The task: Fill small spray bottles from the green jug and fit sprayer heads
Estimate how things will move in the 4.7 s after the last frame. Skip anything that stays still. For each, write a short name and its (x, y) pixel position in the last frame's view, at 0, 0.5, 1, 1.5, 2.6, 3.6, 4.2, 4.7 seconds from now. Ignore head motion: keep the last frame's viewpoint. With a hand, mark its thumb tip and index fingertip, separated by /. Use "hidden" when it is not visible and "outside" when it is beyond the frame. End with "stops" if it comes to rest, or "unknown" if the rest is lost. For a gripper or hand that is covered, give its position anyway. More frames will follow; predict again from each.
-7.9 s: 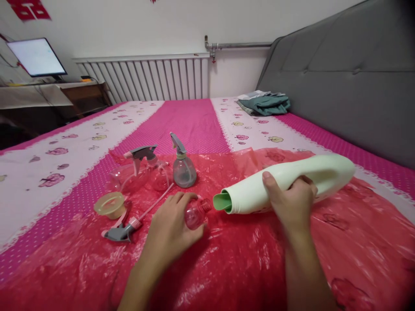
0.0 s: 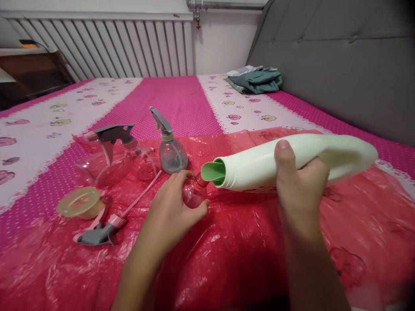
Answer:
pale green detergent jug: hidden hidden hidden (292, 161) (293, 162) (294, 162) (301, 159) (314, 155)

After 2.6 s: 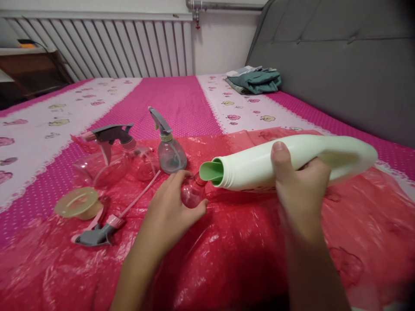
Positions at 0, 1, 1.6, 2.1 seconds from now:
pale green detergent jug: (291, 162) (292, 162) (299, 159) (312, 155)
right hand: (274, 139)/(275, 151) (275, 142)/(275, 152) (274, 145)/(279, 147) (279, 147)/(283, 145)

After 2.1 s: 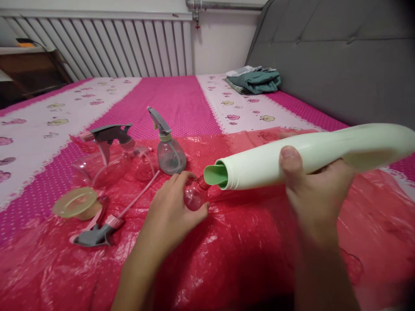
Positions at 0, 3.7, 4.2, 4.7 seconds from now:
pale green detergent jug: (311, 155) (295, 165) hidden hidden
small clear pink bottle: (196, 194) (191, 196) (160, 189) (155, 186)
left hand: (203, 201)/(197, 181) (202, 205)/(193, 180) (173, 191)/(161, 172) (166, 182)/(151, 165)

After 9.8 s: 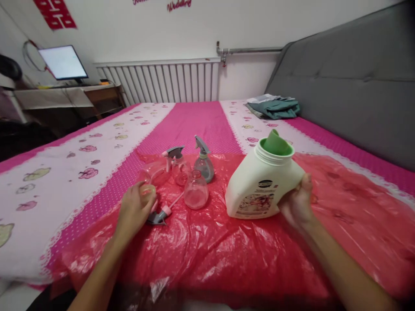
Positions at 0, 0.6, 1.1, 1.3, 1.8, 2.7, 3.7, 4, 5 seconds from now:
pale green detergent jug: (261, 184) (301, 169) (253, 193) (250, 193) (250, 194) (249, 198) (254, 202) stops
translucent yellow-green jug cap: (147, 192) (147, 193) (136, 192) (127, 188) (202, 123) (276, 133) (269, 157) (274, 157) (274, 161)
left hand: (155, 192)/(147, 182) (153, 194)/(146, 184) (143, 194)/(131, 180) (140, 191)/(123, 171) (219, 130)/(201, 99) (312, 141)/(299, 124) (326, 165)/(280, 153) (329, 170)/(285, 158) (286, 176)/(254, 144)
right hand: (313, 171)/(280, 166) (380, 162)/(308, 153) (307, 179)/(269, 167) (306, 180)/(267, 169) (301, 182)/(263, 173) (296, 182)/(256, 175) (306, 198)/(258, 178) (302, 198)/(257, 179) (304, 198)/(256, 182)

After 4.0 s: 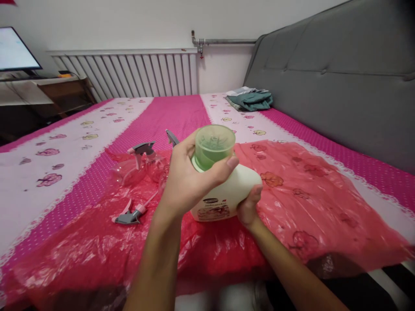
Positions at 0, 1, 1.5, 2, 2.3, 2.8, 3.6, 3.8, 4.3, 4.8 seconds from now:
translucent yellow-green jug cap: (215, 149) (215, 152) (217, 156) (217, 157) (217, 159) stops
left hand: (251, 156)/(229, 148) (216, 166)/(202, 137) (227, 186)/(224, 146) (209, 172)/(212, 145) (213, 194)/(214, 143) (217, 178)/(208, 146) (230, 187)/(206, 140) (213, 178)/(213, 150) (223, 204)/(224, 152) (221, 179)/(202, 141)

